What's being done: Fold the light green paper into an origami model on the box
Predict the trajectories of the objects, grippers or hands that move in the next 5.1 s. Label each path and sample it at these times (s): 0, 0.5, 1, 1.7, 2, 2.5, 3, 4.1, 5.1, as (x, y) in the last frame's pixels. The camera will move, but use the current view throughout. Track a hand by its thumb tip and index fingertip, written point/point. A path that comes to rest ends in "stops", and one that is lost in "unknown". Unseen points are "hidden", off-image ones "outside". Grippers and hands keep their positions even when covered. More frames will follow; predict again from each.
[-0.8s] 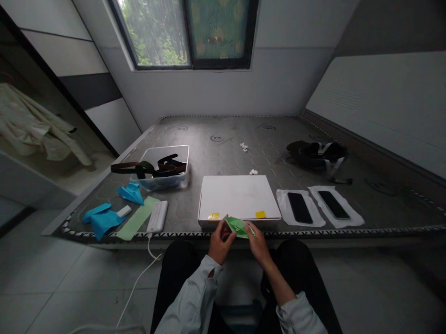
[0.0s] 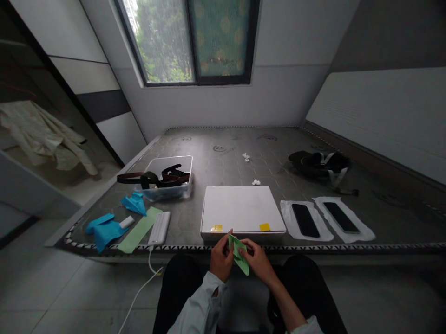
light green origami paper: (239, 253) (237, 250) (236, 248) (237, 245) (237, 244) (237, 246) (241, 241) (232, 258) (243, 251)
left hand: (234, 243)/(233, 230) (231, 244)/(229, 231) (229, 240)/(224, 230) (228, 242)/(234, 238) (232, 242)/(235, 239) (234, 243)/(236, 238) (222, 235)/(224, 236) (223, 239)/(225, 240) (236, 247)/(233, 236)
right hand: (238, 247)/(236, 244) (235, 253)/(239, 232) (238, 247)/(236, 243) (240, 244)/(240, 245) (240, 244)/(240, 248) (242, 241)/(242, 246) (258, 234)/(256, 235) (234, 253)/(233, 239) (242, 249)/(240, 236)

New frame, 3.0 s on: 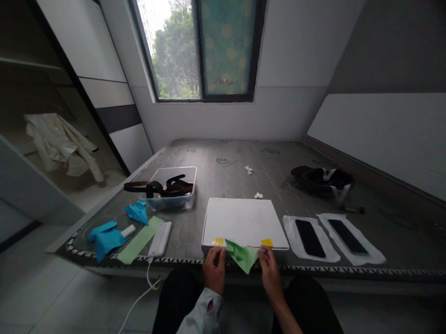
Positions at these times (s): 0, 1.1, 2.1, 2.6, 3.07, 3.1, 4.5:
light green origami paper: (242, 256) (233, 274) (244, 268) (238, 269) (234, 265) stops
left hand: (223, 249)/(225, 250) (224, 254)/(226, 254) (237, 263)/(235, 250) (230, 257)/(232, 259) (230, 256)/(226, 250) (230, 256)/(226, 250) (231, 255)/(227, 244)
right hand: (260, 250)/(258, 251) (235, 269)/(234, 254) (244, 265)/(242, 252) (243, 263)/(244, 249) (239, 266)/(244, 252) (240, 266)/(244, 252) (241, 263)/(240, 261)

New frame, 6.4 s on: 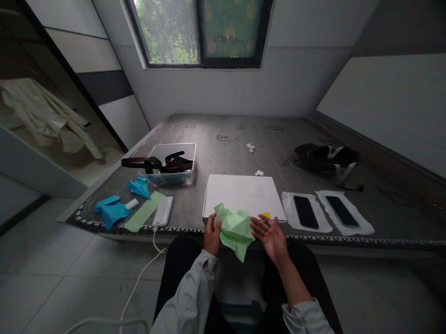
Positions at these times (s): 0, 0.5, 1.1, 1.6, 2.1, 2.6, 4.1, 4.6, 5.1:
light green origami paper: (235, 231) (238, 246) (242, 235) (248, 234) (242, 231) (239, 234) (238, 230) (241, 236) (239, 231)
left hand: (221, 219)/(218, 214) (225, 223)/(228, 224) (223, 220)/(218, 211) (238, 237)/(233, 216) (221, 219)/(223, 222) (217, 216)/(219, 220) (218, 217)/(220, 219) (219, 221)/(219, 222) (212, 223)/(215, 228)
right hand: (274, 217)/(261, 217) (247, 228)/(242, 228) (258, 221)/(254, 220) (265, 218)/(258, 218) (266, 218)/(258, 218) (260, 221)/(256, 222) (257, 224)/(254, 230) (263, 226)/(262, 225) (278, 218)/(258, 213)

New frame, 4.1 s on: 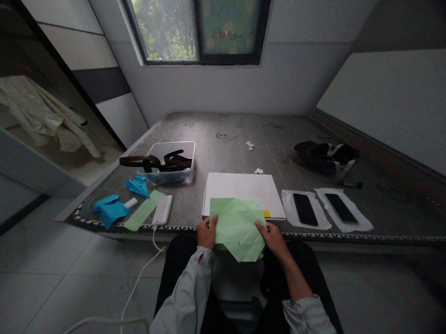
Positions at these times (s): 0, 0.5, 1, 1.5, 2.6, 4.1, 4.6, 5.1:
light green origami paper: (238, 227) (241, 234) (239, 228) (244, 230) (237, 232) (251, 222) stops
left hand: (218, 215)/(219, 217) (219, 219)/(219, 220) (212, 221)/(214, 226) (213, 225)/(215, 231) (226, 220)/(224, 220) (248, 255)/(231, 210) (237, 233)/(230, 213) (239, 236)/(222, 209)
right hand: (256, 222)/(254, 227) (263, 223)/(261, 223) (278, 215)/(257, 211) (263, 217)/(262, 214) (244, 231)/(242, 230) (253, 223)/(251, 221) (248, 229)/(247, 224) (251, 224)/(250, 219)

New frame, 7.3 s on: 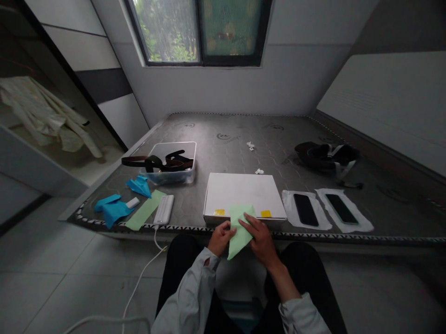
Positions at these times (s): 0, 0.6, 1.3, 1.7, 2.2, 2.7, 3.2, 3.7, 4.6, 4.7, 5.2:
light green origami paper: (240, 230) (250, 223) (248, 229) (247, 233) (246, 223) (247, 224) (236, 225) (233, 219) (232, 219) (237, 226) (239, 233)
left hand: (236, 227)/(233, 230) (234, 224)/(233, 227) (242, 238)/(230, 212) (240, 239)/(234, 216) (234, 225)/(227, 229) (236, 228)/(235, 219) (233, 224)/(230, 227) (234, 224)/(236, 227) (235, 226)/(237, 229) (237, 228)/(238, 234) (232, 228)/(233, 218)
right hand: (250, 235)/(240, 220) (256, 219)/(253, 232) (255, 221)/(251, 223) (254, 223)/(250, 225) (254, 222)/(247, 225) (248, 227)/(244, 227) (249, 226)/(252, 215) (236, 235)/(238, 218) (240, 235)/(238, 217) (242, 233)/(240, 217) (251, 231)/(243, 218)

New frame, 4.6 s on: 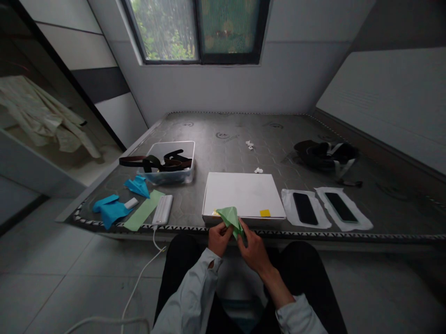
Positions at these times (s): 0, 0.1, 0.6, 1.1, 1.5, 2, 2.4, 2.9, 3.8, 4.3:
light green origami paper: (231, 219) (236, 225) (238, 233) (238, 234) (239, 232) (240, 235) (239, 232) (240, 234) (243, 246) (245, 236)
left hand: (234, 226)/(236, 229) (236, 228)/(237, 234) (230, 227)/(232, 218) (226, 231)/(231, 220) (226, 230)/(233, 220) (231, 225)/(235, 222) (231, 226)/(233, 219) (232, 227)/(234, 221) (239, 233)/(241, 230) (235, 228)/(238, 224)
right hand: (239, 234)/(237, 217) (241, 233)/(238, 216) (250, 231)/(242, 218) (251, 234)/(242, 220) (255, 225)/(245, 221) (248, 230)/(243, 221) (248, 248)/(242, 228) (247, 244)/(244, 234) (249, 226)/(247, 227) (250, 226)/(252, 212)

